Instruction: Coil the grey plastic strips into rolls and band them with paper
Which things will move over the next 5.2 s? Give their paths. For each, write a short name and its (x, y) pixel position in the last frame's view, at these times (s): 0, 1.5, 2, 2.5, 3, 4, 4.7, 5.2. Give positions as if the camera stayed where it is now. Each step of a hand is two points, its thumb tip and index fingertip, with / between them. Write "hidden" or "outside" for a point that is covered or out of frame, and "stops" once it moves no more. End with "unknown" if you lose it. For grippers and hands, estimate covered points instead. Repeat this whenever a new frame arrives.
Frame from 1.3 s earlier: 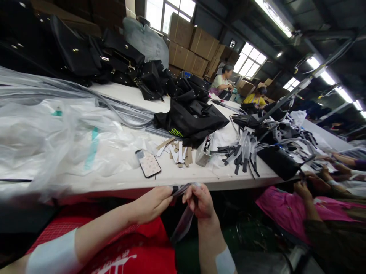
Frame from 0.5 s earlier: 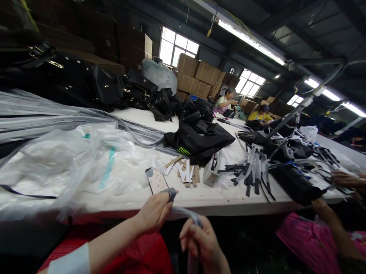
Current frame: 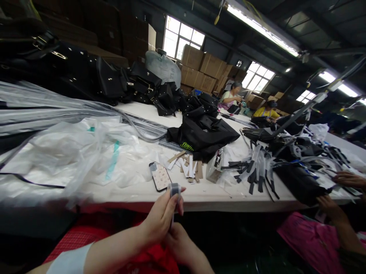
grey plastic strip: (174, 193) (167, 192) (165, 193) (177, 189) (169, 217) (167, 207) (141, 243) (140, 244)
long brown paper strip: (177, 156) (177, 156) (177, 156) (177, 156) (177, 156) (177, 156) (177, 156) (172, 162)
left hand: (177, 197)/(185, 200) (172, 204)/(166, 199) (162, 178)/(164, 197) (181, 198)/(178, 199) (178, 207)/(166, 228) (170, 194)/(173, 192) (153, 222)/(155, 231) (153, 220)/(157, 232)

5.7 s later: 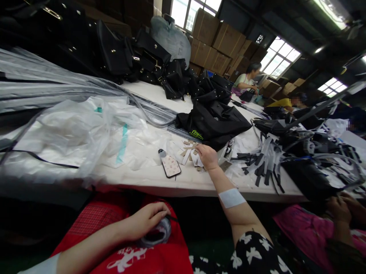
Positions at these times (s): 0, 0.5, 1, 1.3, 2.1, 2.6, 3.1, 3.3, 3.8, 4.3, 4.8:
white-faced paper strip: hidden hidden hidden hidden hidden (200, 169) (163, 233) (161, 237) (151, 234) (159, 226) (166, 220)
long brown paper strip: (189, 147) (194, 170) (188, 170) (189, 170) (188, 168) (190, 174) stops
right hand: (198, 151)/(196, 149) (192, 172)/(198, 168) (192, 176)/(191, 176) (192, 174)/(192, 175) (192, 174)/(192, 175) (204, 173)/(205, 176) (173, 234)/(178, 239) (166, 241)/(170, 241) (156, 243)/(160, 240) (161, 228)/(162, 228) (167, 211)/(169, 212)

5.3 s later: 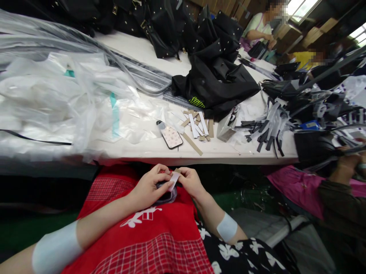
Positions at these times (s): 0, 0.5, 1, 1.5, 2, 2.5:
grey plastic strip: (167, 193) (168, 195) (163, 194) (176, 176) (180, 177) (183, 178)
white-faced paper strip: (173, 180) (173, 183) (169, 185) (181, 167) (181, 171) (180, 175)
left hand: (171, 182)/(173, 184) (174, 185)/(171, 181) (172, 187)/(171, 185) (186, 161)/(186, 161) unknown
right hand: (172, 175)/(172, 178) (174, 181)/(171, 183) (171, 191)/(166, 182) (177, 188)/(182, 161) (238, 123)/(235, 128) (233, 135)/(231, 139)

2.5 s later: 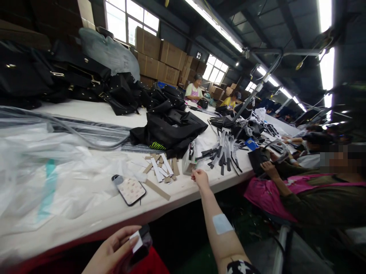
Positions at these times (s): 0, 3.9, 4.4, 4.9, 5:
grey plastic strip: hidden (123, 205) (180, 234) (160, 242) (156, 273)
left hand: (141, 236)/(141, 231) (141, 232)/(143, 226) (85, 215)/(87, 221) (126, 266)/outside outside
right hand: (193, 169)/(194, 173) (167, 184)/(160, 185) unknown

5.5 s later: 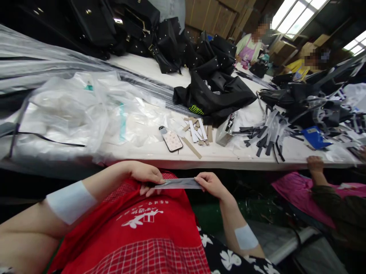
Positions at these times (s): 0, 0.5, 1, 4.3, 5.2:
grey plastic strip: (178, 183) (182, 181) (183, 161) (186, 166) (185, 154)
left hand: (168, 182)/(158, 195) (170, 168)/(160, 183) (177, 134)/(182, 134) (183, 143)/(179, 163) (185, 160)/(180, 158)
right hand: (195, 179)/(199, 187) (200, 183)/(201, 183) (178, 180)/(177, 188) (190, 176)/(189, 166) (204, 169)/(193, 177)

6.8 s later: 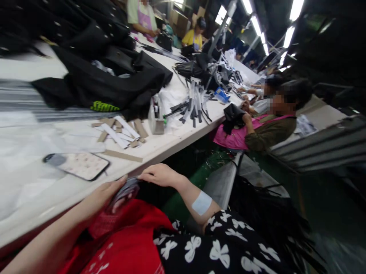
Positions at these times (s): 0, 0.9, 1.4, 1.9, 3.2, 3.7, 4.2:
grey plastic strip: (126, 192) (116, 189) (112, 225) (106, 237) (119, 229) (115, 234) (110, 240)
long brown paper strip: (123, 156) (123, 156) (123, 156) (112, 156) (116, 159) hidden hidden
left hand: (126, 174)/(129, 193) (107, 176)/(116, 171) (117, 202)/(124, 205) (111, 210)/(119, 215) (118, 211)/(121, 210) unknown
right hand: (137, 179)/(143, 183) (113, 198)/(119, 187) (114, 221)/(114, 211) (122, 158)/(122, 159) (125, 161)/(126, 161) unknown

